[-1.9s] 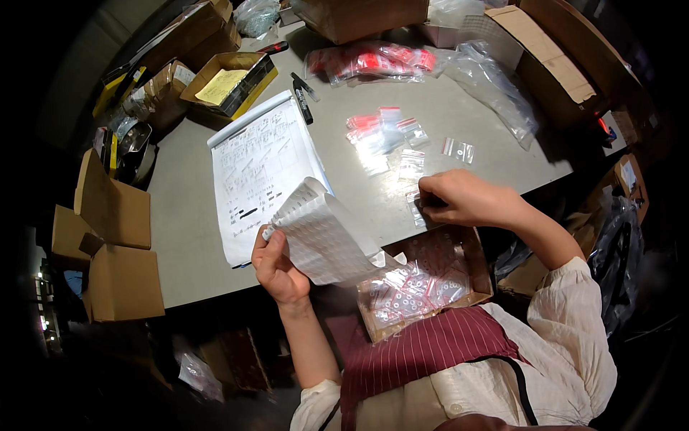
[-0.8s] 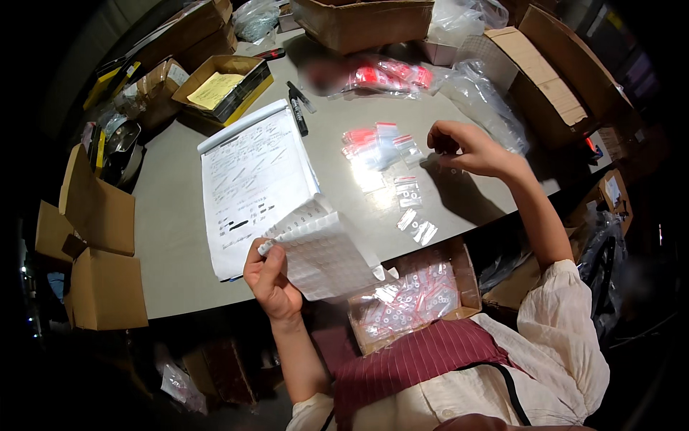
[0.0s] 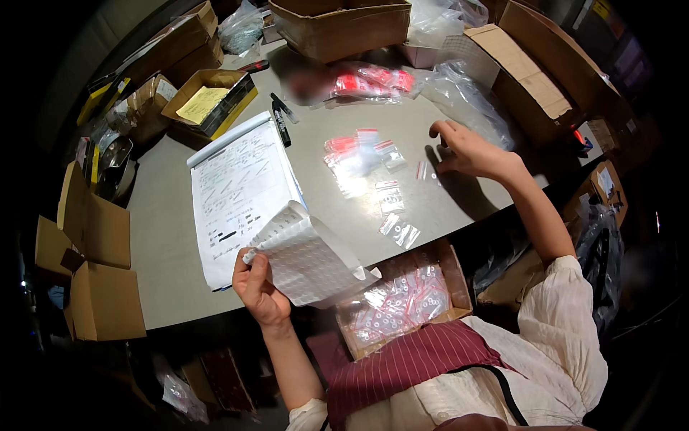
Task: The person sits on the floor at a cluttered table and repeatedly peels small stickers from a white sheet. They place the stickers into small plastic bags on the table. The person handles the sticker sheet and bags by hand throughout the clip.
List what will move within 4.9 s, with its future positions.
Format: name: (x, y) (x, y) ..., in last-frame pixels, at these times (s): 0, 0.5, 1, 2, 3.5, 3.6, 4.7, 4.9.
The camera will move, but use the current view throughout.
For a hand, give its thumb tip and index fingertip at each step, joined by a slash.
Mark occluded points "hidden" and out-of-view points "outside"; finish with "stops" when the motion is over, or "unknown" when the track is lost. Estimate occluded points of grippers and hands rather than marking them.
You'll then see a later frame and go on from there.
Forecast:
white sticker sheet: (305, 256) (300, 255) (350, 264) (385, 260) (364, 250) stops
small clear zip bag: (390, 155) (390, 155) (390, 155) (390, 155) (394, 143) (394, 144) (445, 157) (445, 157)
left hand: (259, 254)/(257, 252) (250, 253)/(248, 240) (316, 255)/(314, 247) (364, 245)/(358, 239) (339, 245)/(339, 236) (339, 245)/(340, 235) (335, 240)/(336, 233) (334, 243)/(337, 233)
right hand: (440, 161)/(436, 138) (409, 256)/(392, 201) (433, 235)/(422, 228) (384, 205)/(372, 195) (397, 145)/(406, 132) (396, 145)/(403, 131) (411, 140)/(399, 123) (412, 137)/(400, 121)

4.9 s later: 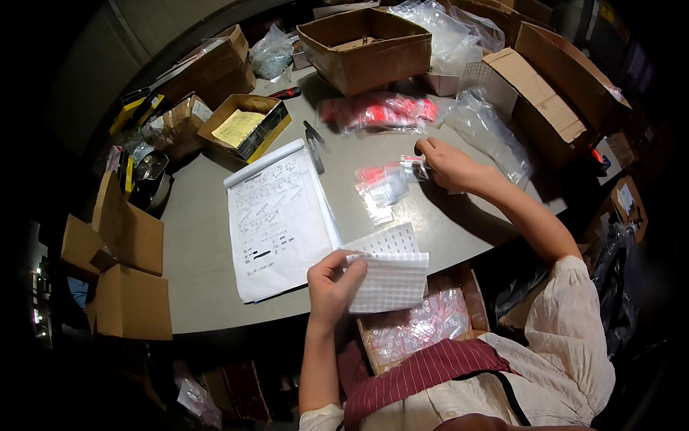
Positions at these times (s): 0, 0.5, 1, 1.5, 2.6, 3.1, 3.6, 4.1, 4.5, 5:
white sticker sheet: (388, 270) (389, 272) (389, 273) (404, 296) (408, 305) (381, 289) (380, 292) (379, 292) (383, 299) (387, 299)
small clear zip bag: hidden (421, 180) (414, 213) (418, 221) stops
small clear zip bag: hidden hidden hidden hidden hidden hidden (417, 181) (416, 180) (462, 183) (465, 186)
left hand: (361, 265)/(364, 256) (364, 265)/(366, 258) (362, 268)/(365, 262) (375, 291)/(380, 282) (378, 276)/(382, 277) (341, 275)/(351, 280) (339, 279)/(348, 281) (338, 279)/(347, 283) (351, 293)/(354, 292) (359, 296)/(358, 291)
right hand: (436, 165)/(424, 150) (426, 176)/(431, 164) (423, 204)/(422, 197) (424, 189)/(433, 195) (420, 282)/(405, 276) (427, 218)/(427, 213) (427, 181)/(430, 181) (415, 181)/(431, 172) (461, 180)/(463, 173) (478, 188)/(472, 176)

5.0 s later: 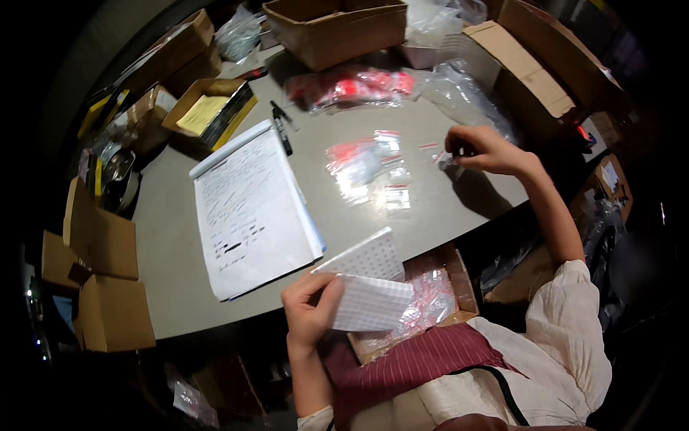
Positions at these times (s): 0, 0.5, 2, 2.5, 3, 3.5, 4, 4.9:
white sticker sheet: (368, 287) (370, 286) (379, 273) (380, 295) (384, 285) (394, 306) (398, 296) (298, 253)
small clear zip bag: (447, 163) (446, 172) (453, 179) (453, 179) (453, 179) (453, 179) (453, 179) hidden
left hand: (338, 285)/(337, 279) (335, 283)/(335, 280) (343, 270)/(345, 266) (348, 267)/(351, 263) (356, 278)/(357, 274) (381, 282)/(378, 282) (373, 280)/(375, 277) (239, 267)/(252, 257)
right hand: (461, 164)/(454, 151) (457, 171)/(448, 161) (388, 217)/(383, 203) (379, 263)/(364, 249) (401, 200)/(401, 189) (376, 265)/(369, 248) (391, 233)/(387, 223) (422, 190)/(414, 176)

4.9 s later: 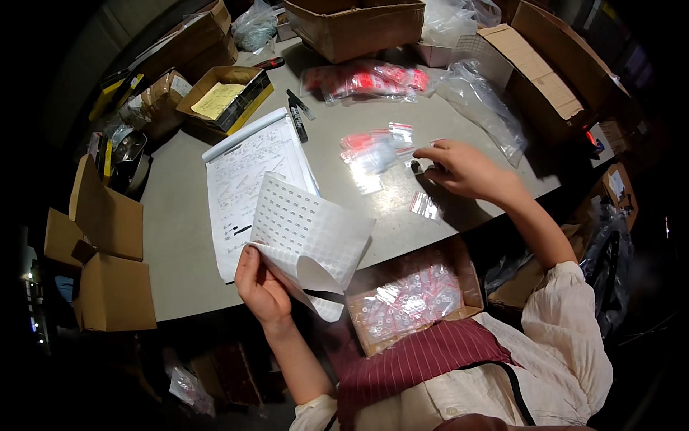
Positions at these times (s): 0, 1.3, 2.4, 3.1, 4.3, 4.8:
white sticker sheet: (307, 239) (362, 230) (378, 251) (391, 265) (398, 256) (396, 239)
left hand: (247, 251)/(260, 242) (329, 238)/(335, 234) (356, 250)/(351, 244) (365, 259)/(361, 248) (378, 224)/(377, 215) (376, 221)/(374, 215)
right hand: (431, 183)/(423, 169) (391, 247)/(386, 222) (404, 232)/(395, 222) (405, 240)/(388, 207) (414, 207)/(403, 198) (415, 156)/(408, 133)

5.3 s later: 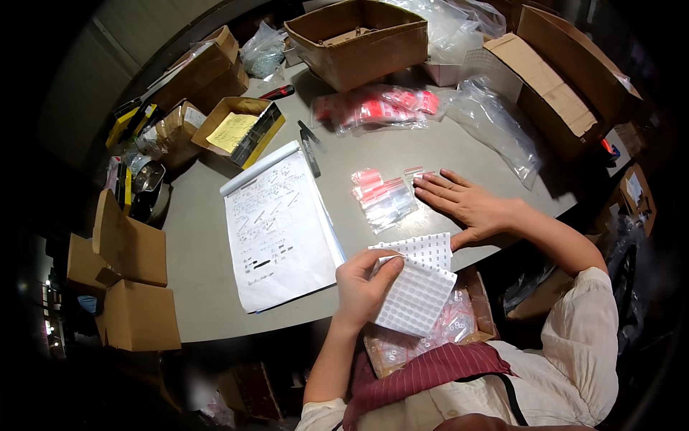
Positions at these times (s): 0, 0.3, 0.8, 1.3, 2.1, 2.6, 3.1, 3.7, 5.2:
small clear zip bag: hidden (444, 192) (443, 191) (445, 189) (438, 177) (460, 176) (486, 176) stops
small clear zip bag: hidden hidden hidden hidden (418, 176) (416, 181) (454, 172) stops
small clear zip bag: hidden hidden hidden hidden hidden hidden hidden (408, 198) (437, 199)
right hand: (448, 257)/(422, 189) (460, 211)/(450, 181) (442, 247)/(435, 234) (457, 190)/(456, 183) (447, 178)/(448, 166) (426, 177)/(415, 166) (430, 240)/(416, 229) (418, 195)/(415, 183) (494, 216)/(497, 214)

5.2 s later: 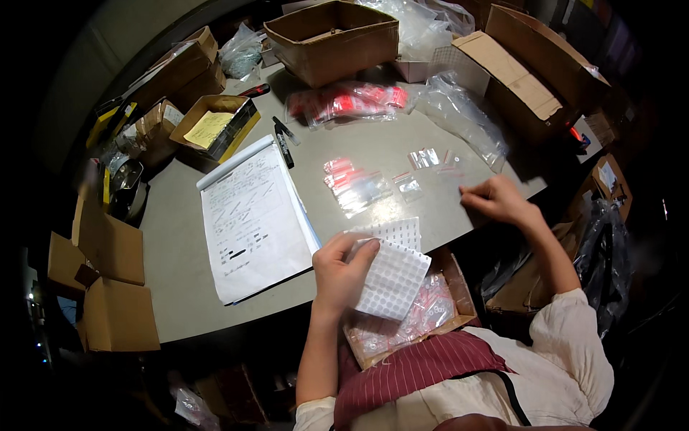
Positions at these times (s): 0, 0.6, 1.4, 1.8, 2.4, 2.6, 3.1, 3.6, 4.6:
small clear zip bag: (463, 194) (447, 182) (465, 181) stops
right hand: (463, 200)/(467, 199) (457, 187)/(450, 171) (389, 237)/(383, 223) (388, 236)/(385, 225) (413, 183)/(417, 175) (408, 175)/(410, 162) (386, 177)/(390, 165) (381, 238)/(374, 225) (404, 158)/(404, 156)

